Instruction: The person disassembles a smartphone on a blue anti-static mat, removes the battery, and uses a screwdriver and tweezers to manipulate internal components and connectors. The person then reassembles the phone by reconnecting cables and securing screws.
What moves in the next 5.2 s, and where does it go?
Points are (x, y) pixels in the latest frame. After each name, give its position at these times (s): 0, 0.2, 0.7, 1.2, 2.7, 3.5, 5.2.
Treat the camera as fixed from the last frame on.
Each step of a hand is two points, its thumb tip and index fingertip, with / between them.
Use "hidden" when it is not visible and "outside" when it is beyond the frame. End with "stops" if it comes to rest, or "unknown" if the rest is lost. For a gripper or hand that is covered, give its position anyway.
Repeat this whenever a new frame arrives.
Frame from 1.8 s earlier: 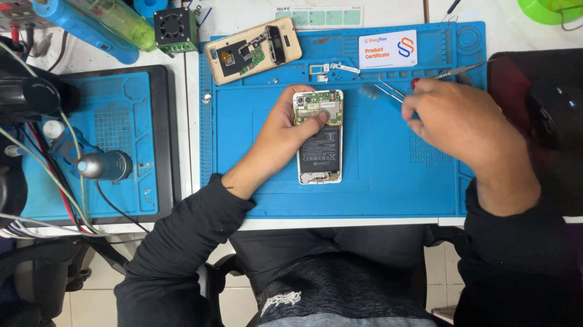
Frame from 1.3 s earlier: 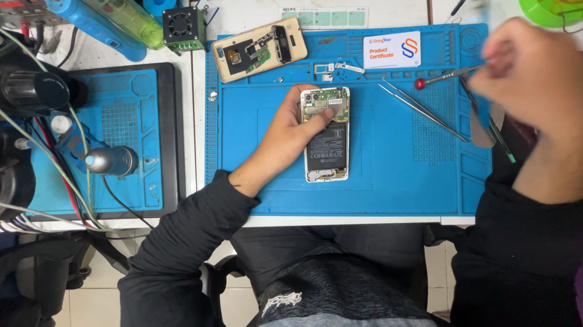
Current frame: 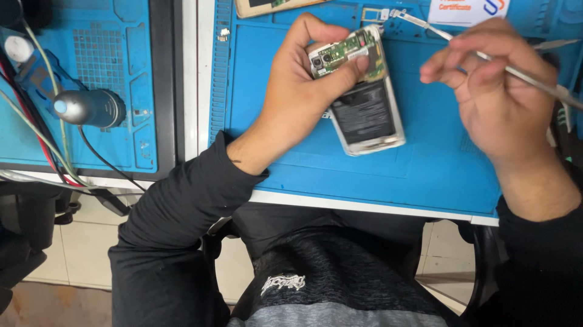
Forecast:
opened white smartphone: (358, 91) (366, 100) (362, 107) (361, 108) (368, 107) (360, 26) (265, 87)
metal tweezers: (519, 74) (473, 72) (436, 86) (428, 100) (418, 83) (484, 33) (393, 151)
left hand: (358, 66)/(343, 44) (364, 71)/(347, 48) (359, 95)/(367, 59) (362, 99)/(365, 62) (368, 98)/(363, 67) (345, 53)/outside (271, 106)/(252, 63)
right hand: (484, 73)/(455, 54) (439, 76)/(441, 59) (409, 102)/(433, 79) (403, 107)/(419, 97) (393, 110)/(385, 85) (456, 52)/(455, 36) outside

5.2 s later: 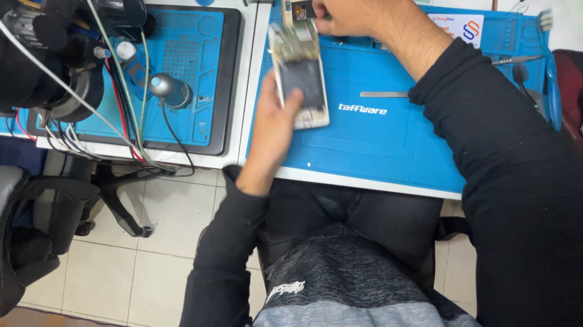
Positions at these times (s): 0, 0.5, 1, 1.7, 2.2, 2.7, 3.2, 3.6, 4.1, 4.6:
opened white smartphone: (300, 76) (337, 124) (353, 125) (357, 129) stops
small green circuit board: hidden (376, 90) (366, 144) (361, 144) (359, 149) (360, 165) stops
left hand: (303, 89)/(291, 64) (343, 145)/(316, 96) (360, 151)/(338, 102) (354, 157)/(355, 141) (341, 161)/(342, 154) (341, 179)/(344, 172) (344, 178)/(347, 170) (347, 179)/(349, 172) (347, 175)/(350, 168) (346, 177)/(350, 167)
right hand: (318, 25)/(324, 12) (381, 88)/(384, 89) (368, 147)/(375, 142) (372, 141)/(379, 138) (378, 161)/(382, 148) (386, 158)/(388, 145) (383, 159)/(384, 148) (381, 164)/(382, 151) (374, 174)/(377, 160) (373, 174)/(372, 165)

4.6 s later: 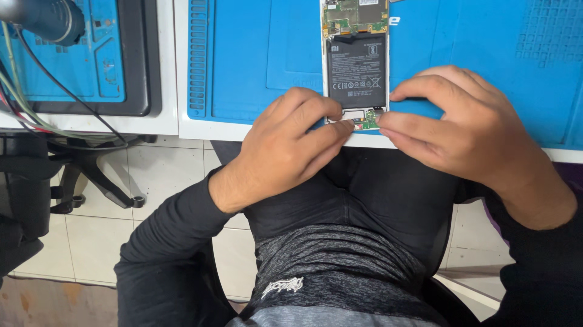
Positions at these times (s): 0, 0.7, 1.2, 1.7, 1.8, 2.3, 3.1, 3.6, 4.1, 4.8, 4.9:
left hand: (344, 141)/(349, 126) (344, 139)/(353, 115) (335, 147)/(351, 112) (339, 147)/(356, 113) (340, 148)/(356, 113) (342, 150)/(355, 113) stops
right hand: (387, 132)/(385, 118) (392, 128)/(397, 115) (393, 122)/(397, 112) (427, 85)/(425, 70) (428, 75)/(424, 59) (383, 122)/(382, 104) (388, 120)/(382, 103) (393, 124)/(378, 110) (385, 116)/(375, 104) (401, 117)/(381, 105) (396, 118)/(377, 108)

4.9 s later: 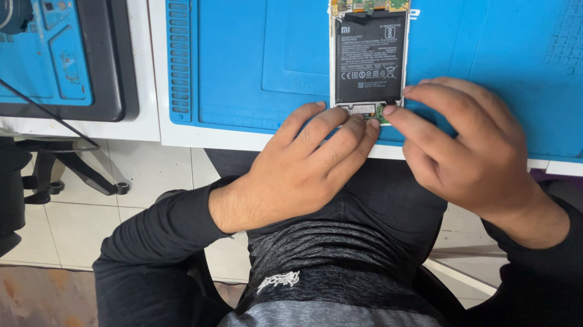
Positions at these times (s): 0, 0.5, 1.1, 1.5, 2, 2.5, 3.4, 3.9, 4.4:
small green circuit board: (381, 114) (385, 117) (380, 114) (383, 117) (380, 114) (377, 116) (386, 120) (385, 123) (387, 126)
left hand: (352, 158)/(371, 118) (349, 157)/(369, 122) (348, 157)/(368, 122) (347, 155)/(367, 122) (348, 154)/(368, 120) (346, 155)/(366, 122) (349, 163)/(381, 113) (355, 160)/(384, 113) (352, 163)/(386, 117)
right hand: (413, 120)/(394, 109) (415, 125)/(394, 112) (416, 117)/(388, 111) (419, 126)/(394, 115) (406, 120)/(390, 111) (408, 121)/(393, 111) (432, 113)/(416, 106) (476, 89)/(468, 79) unknown

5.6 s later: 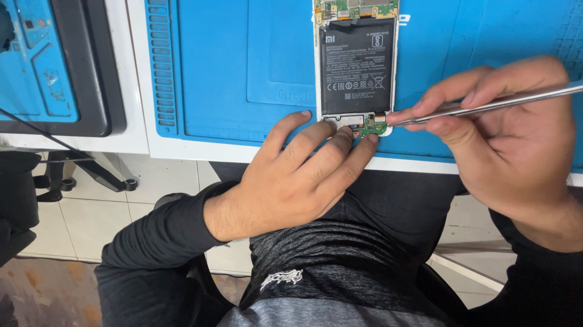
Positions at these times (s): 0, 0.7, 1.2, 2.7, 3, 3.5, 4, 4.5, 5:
metal tweezers: (492, 106) (489, 109) (491, 117) (494, 111) (494, 110) (496, 105) (497, 111) (512, 86) (518, 77)
left hand: (343, 163)/(366, 139) (344, 168)/(373, 136) (343, 166)/(366, 135) (347, 160)/(374, 135) (352, 157)/(377, 133) (351, 147)/(377, 129) (342, 158)/(368, 130) (349, 160)/(370, 134) (349, 157)/(371, 130)
right hand: (438, 114)/(474, 89) (436, 119)/(479, 91) (436, 122)/(478, 96) (430, 117)/(475, 94) (429, 119)/(472, 94) (433, 117)/(475, 90) (429, 115)/(472, 94) (454, 99)/(488, 74) (466, 86)/(494, 65)

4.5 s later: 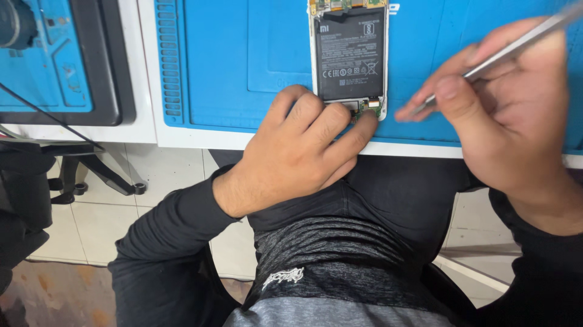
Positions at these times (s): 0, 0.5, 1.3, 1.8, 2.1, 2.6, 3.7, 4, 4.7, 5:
opened white smartphone: (349, 48) (349, 48) (349, 48) (349, 48) (349, 48) (349, 48) (353, 33) (383, 33) (388, 41) (388, 41)
metal tweezers: (496, 60) (503, 53) outside stops
left hand: (347, 146)/(366, 118) (347, 143)/(367, 115) (359, 153)/(374, 108) (324, 92)/(327, 34) (329, 86)/(327, 23) (333, 83)/(331, 14) (301, 116)/(311, 9) (333, 114)/(341, 7) outside outside
right hand: (445, 80)/(477, 55) (456, 67)/(482, 47) (497, 62)/(522, 26) (402, 93)/(413, 30) (408, 69)/(394, 4) (385, 72)/(368, 11) outside unknown

